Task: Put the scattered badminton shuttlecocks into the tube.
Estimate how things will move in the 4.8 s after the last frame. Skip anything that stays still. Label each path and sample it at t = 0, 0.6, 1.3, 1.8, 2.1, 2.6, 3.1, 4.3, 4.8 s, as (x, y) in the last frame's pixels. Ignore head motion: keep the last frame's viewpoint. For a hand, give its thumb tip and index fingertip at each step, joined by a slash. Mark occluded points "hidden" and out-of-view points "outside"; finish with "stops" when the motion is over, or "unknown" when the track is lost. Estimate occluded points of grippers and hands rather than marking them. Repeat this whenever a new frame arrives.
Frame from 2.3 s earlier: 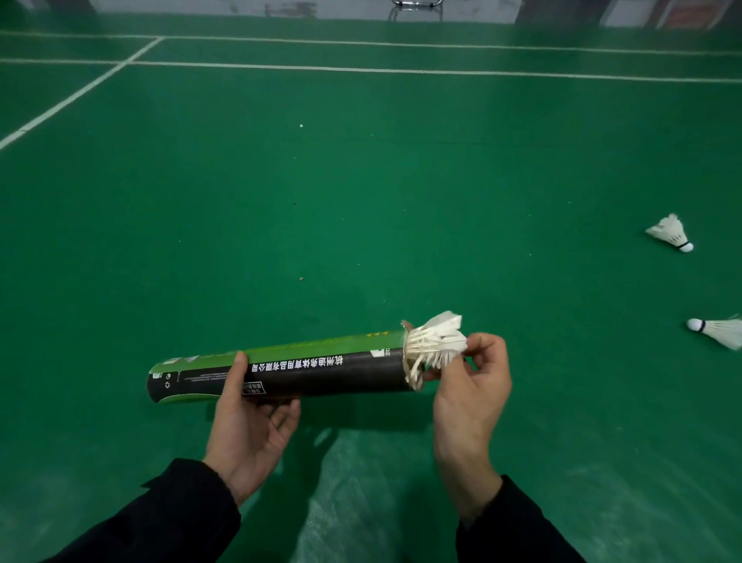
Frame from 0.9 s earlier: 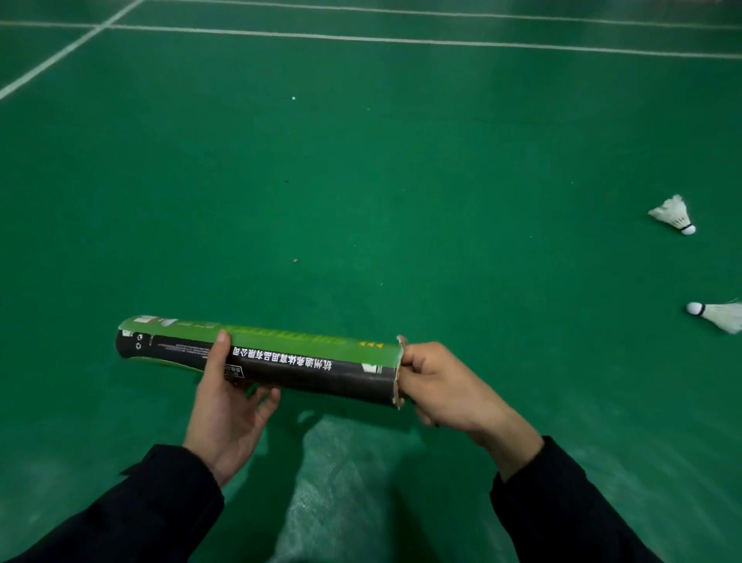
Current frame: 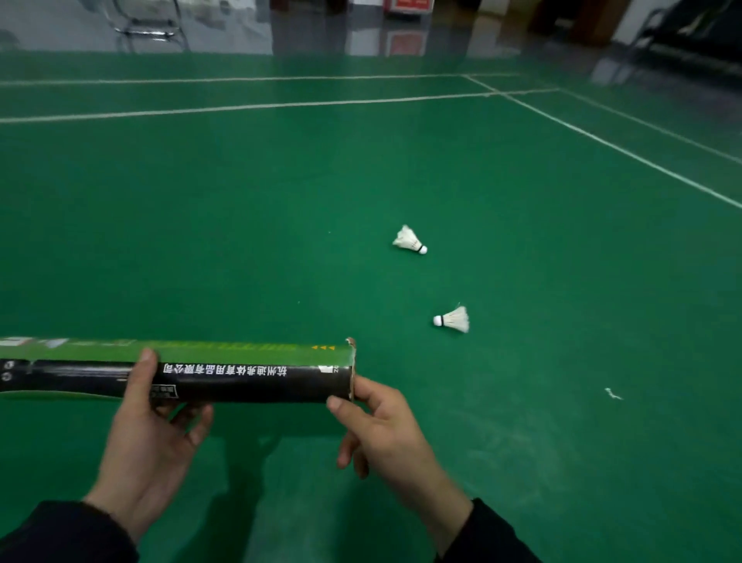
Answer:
black and green shuttlecock tube: (162, 370) (337, 239) (406, 211) (359, 237) (379, 246) (343, 234) (341, 231) (286, 230) (295, 233)
white feather shuttlecock: (453, 319) (453, 319) (453, 319) (453, 319) (451, 318) (438, 214) hidden hidden hidden
white feather shuttlecock: (409, 240) (409, 240) (409, 240) (409, 240) (409, 240) (409, 240) (409, 240) (402, 238) (378, 202)
left hand: (157, 348)/(183, 365) (331, 212)/(340, 235) (411, 185)/(408, 213) (370, 223)/(364, 240) (386, 229)/(375, 237) (333, 216)/(340, 236) (329, 208)/(338, 222) (268, 212)/(280, 227) (283, 216)/(292, 231)
right hand: (329, 401)/(317, 389) (444, 301)/(431, 286) (487, 270)/(478, 266) (471, 288)/(472, 291) (449, 318)/(455, 324) (438, 229)/(435, 227) (396, 244)/(395, 252) (403, 239)/(407, 238) (370, 211)/(365, 200)

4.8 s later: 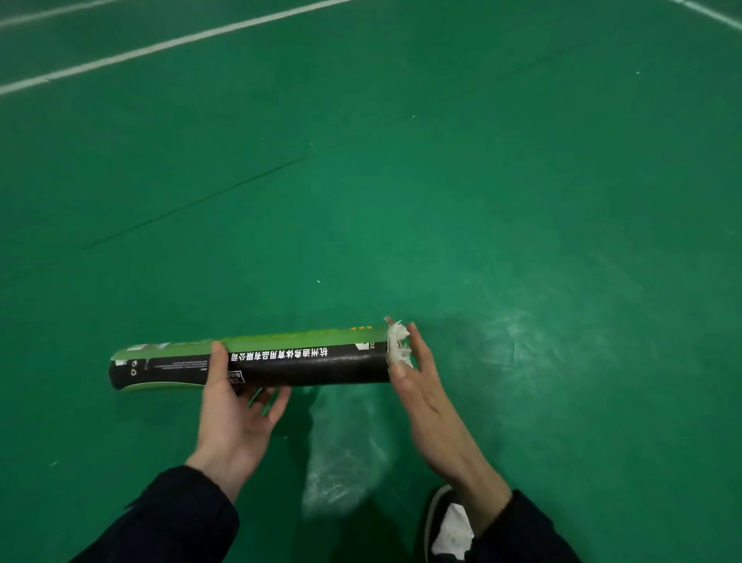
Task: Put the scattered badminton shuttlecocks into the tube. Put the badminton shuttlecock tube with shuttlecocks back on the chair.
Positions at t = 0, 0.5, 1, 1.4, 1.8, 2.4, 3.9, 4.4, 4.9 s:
black and green shuttlecock tube: (254, 360) (242, 360) (299, 385) (313, 387) (313, 388) (333, 379) hidden hidden hidden
left hand: (224, 343)/(250, 350) (212, 342)/(238, 343) (125, 348)/(148, 357) (173, 353)/(175, 357) (172, 357)/(181, 361) (163, 354)/(206, 353) unknown
right hand: (383, 372)/(370, 348) (376, 393)/(363, 371) (438, 384)/(426, 374) (444, 380)/(432, 387) (477, 364)/(442, 373) (481, 344)/(459, 361) unknown

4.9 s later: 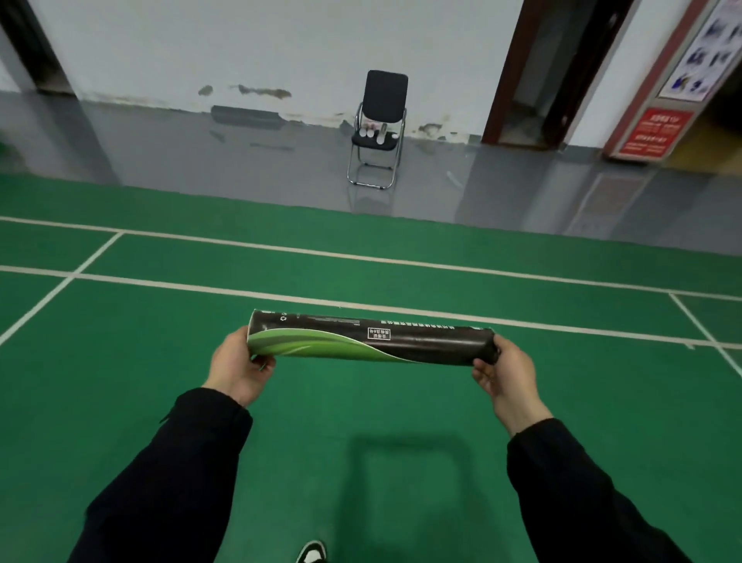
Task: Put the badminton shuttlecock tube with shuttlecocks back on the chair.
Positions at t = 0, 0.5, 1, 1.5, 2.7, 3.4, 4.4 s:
black and green shuttlecock tube: (372, 338) (361, 213) (360, 139) (360, 111) (358, 75) (363, 98) (366, 88)
white round tube cap: hidden (394, 135) (394, 135) (394, 135) (394, 135) (394, 135) (389, 89)
left hand: (261, 332)/(264, 325) (292, 202)/(293, 195) (307, 135)/(307, 131) (322, 102)/(324, 100) (361, 73)/(361, 78) (367, 96)/(366, 102) (365, 87)/(367, 88)
right hand: (491, 341)/(482, 338) (435, 221)/(433, 222) (409, 138)/(408, 139) (399, 113)/(399, 115) (383, 82)/(382, 82) (393, 120)/(392, 119) (389, 88)/(389, 89)

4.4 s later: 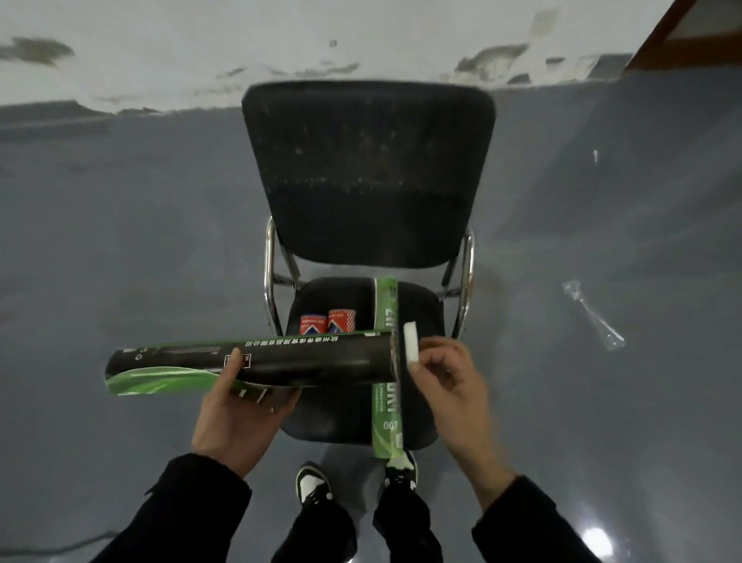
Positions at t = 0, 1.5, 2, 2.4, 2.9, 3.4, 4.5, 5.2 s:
black and green shuttlecock tube: (253, 363) (230, 314) (250, 310) (258, 312) (264, 298) (264, 323) (268, 334) (254, 322)
white round tube cap: (410, 344) (490, 307) (522, 315) (527, 312) (539, 323) (532, 335) (519, 306) hidden
left hand: (247, 348)/(262, 350) (214, 291)/(251, 294) (238, 288)/(270, 293) (245, 292)/(276, 293) (258, 283)/(283, 287) (242, 303)/(281, 302) (242, 306)/(288, 308) (239, 305)/(281, 301)
right hand: (412, 367)/(411, 368) (477, 345)/(508, 277) (524, 349)/(541, 268) (517, 350)/(536, 263) (516, 355)/(565, 283) (582, 355)/(558, 277) (535, 293)/(460, 272) (581, 317)/(546, 230)

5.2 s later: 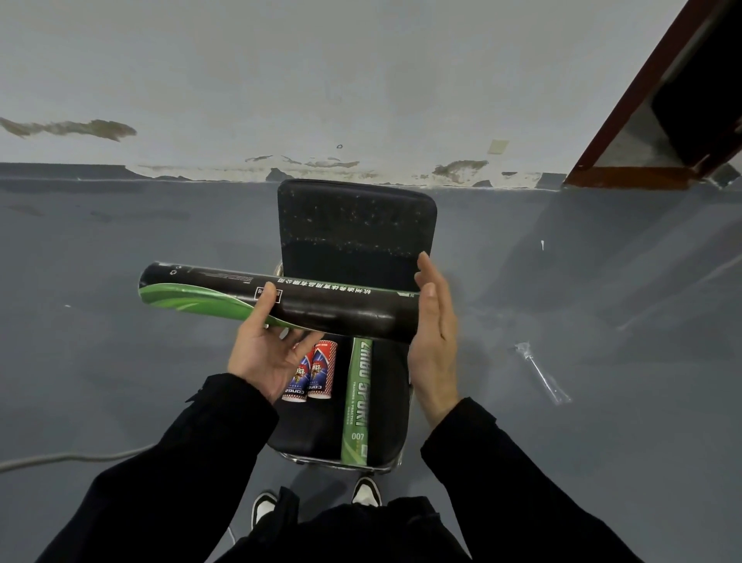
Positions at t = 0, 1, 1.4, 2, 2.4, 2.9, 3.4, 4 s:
black and green shuttlecock tube: (282, 302) (279, 313) (286, 316) (293, 304) (286, 321) (297, 307) (384, 376) (381, 380)
white round tube cap: hidden hidden (409, 286) (427, 294) (415, 308) hidden hidden hidden
left hand: (279, 288)/(296, 295) (275, 295)/(294, 306) (277, 300)/(300, 310) (292, 291)/(307, 304) (284, 306)/(300, 318) (307, 292)/(305, 302) (370, 357)/(374, 362) (350, 367)/(352, 366)
right hand: (426, 286)/(421, 257) (394, 276)/(401, 245) (414, 285)/(413, 262) (427, 305)/(405, 303) (409, 315)/(392, 317) (390, 326)/(403, 315) (371, 426)/(389, 404) (370, 415)/(388, 405)

